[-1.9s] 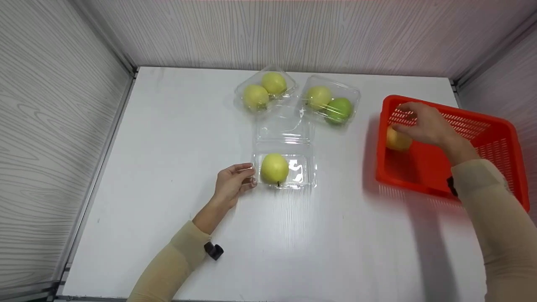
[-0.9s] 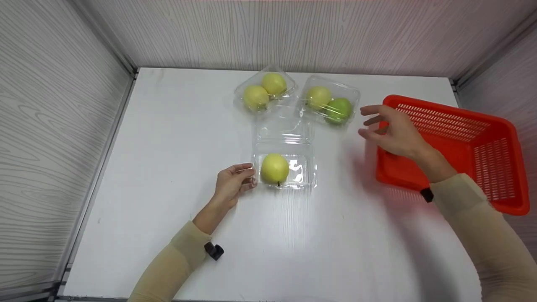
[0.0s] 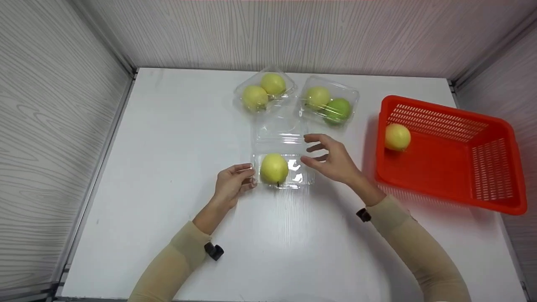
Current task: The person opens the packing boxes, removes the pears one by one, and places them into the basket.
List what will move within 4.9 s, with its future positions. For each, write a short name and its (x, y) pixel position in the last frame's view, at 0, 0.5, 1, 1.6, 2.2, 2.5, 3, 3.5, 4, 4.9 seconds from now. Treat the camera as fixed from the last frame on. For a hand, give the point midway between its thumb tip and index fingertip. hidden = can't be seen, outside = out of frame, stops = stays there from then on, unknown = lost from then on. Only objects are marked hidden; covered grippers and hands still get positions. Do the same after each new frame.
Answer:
yellow pear: (274, 169) (274, 169) (274, 169) (273, 169) (272, 169) (272, 169) (276, 167) (282, 162) (294, 159) (331, 146)
right hand: (299, 144) (280, 153) (273, 157) (266, 162) (265, 162) (265, 161) (269, 159) (276, 155) (287, 152) (324, 139)

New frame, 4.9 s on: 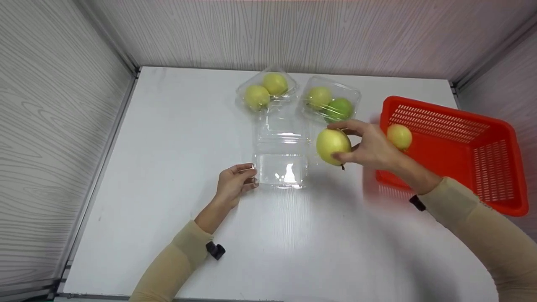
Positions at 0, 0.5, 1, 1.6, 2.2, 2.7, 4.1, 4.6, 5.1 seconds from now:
yellow pear: (333, 146) (353, 141) (376, 139) (399, 148) (401, 157) (397, 160) stops
right hand: (326, 139) (347, 133) (368, 131) (394, 139) (393, 149) (388, 152) (391, 140) (386, 123) (359, 125)

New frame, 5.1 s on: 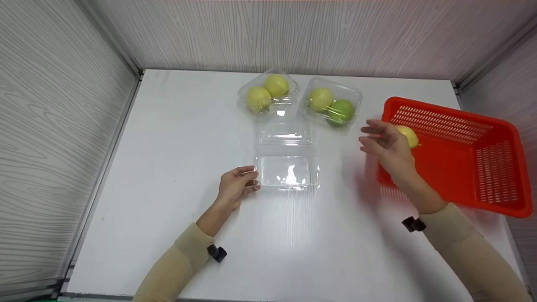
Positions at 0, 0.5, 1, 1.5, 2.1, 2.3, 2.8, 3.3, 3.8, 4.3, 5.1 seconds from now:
clear plastic clamshell box: (286, 153) (286, 153) (285, 153) (286, 153) (284, 153) (282, 152) (276, 151) (266, 149) (253, 147) (240, 145) (218, 146)
left hand: (254, 167) (254, 167) (253, 167) (253, 167) (251, 167) (250, 168) (242, 170) (232, 169) (220, 166) (205, 164) (182, 163)
right hand: (360, 126) (328, 146) (317, 155) (313, 159) (312, 160) (310, 161) (302, 162) (292, 161) (280, 159) (266, 156) (244, 155)

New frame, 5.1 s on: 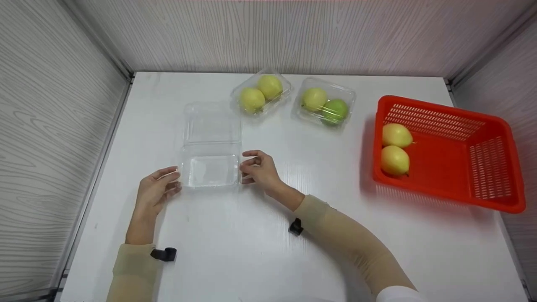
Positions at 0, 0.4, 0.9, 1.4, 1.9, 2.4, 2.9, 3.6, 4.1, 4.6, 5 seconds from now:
clear plastic clamshell box: (211, 148) (205, 151) (194, 150) (183, 146) (173, 144) stops
left hand: (176, 167) (169, 167) (158, 164) (147, 160) (138, 157) (134, 157) (124, 156) (143, 140) (186, 136) (221, 129) (238, 120)
right hand: (238, 157) (230, 156) (219, 155) (207, 151) (198, 152) (194, 152) (202, 150) (234, 142) (255, 136) (270, 124) (276, 110)

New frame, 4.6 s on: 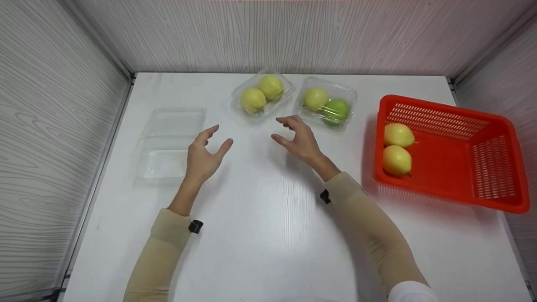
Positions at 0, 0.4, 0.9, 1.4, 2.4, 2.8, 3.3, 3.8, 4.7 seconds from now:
clear box with two yellow pears: (263, 93) (263, 93) (263, 93) (262, 94) (259, 98) (255, 101) (255, 105) (255, 108) (257, 114)
left hand: (222, 129) (239, 121) (249, 109) (252, 105) (247, 110) (242, 115) (241, 118) (239, 122) (239, 128)
right hand: (271, 124) (277, 111) (273, 101) (275, 95) (271, 105) (269, 110) (269, 117) (272, 115) (275, 120)

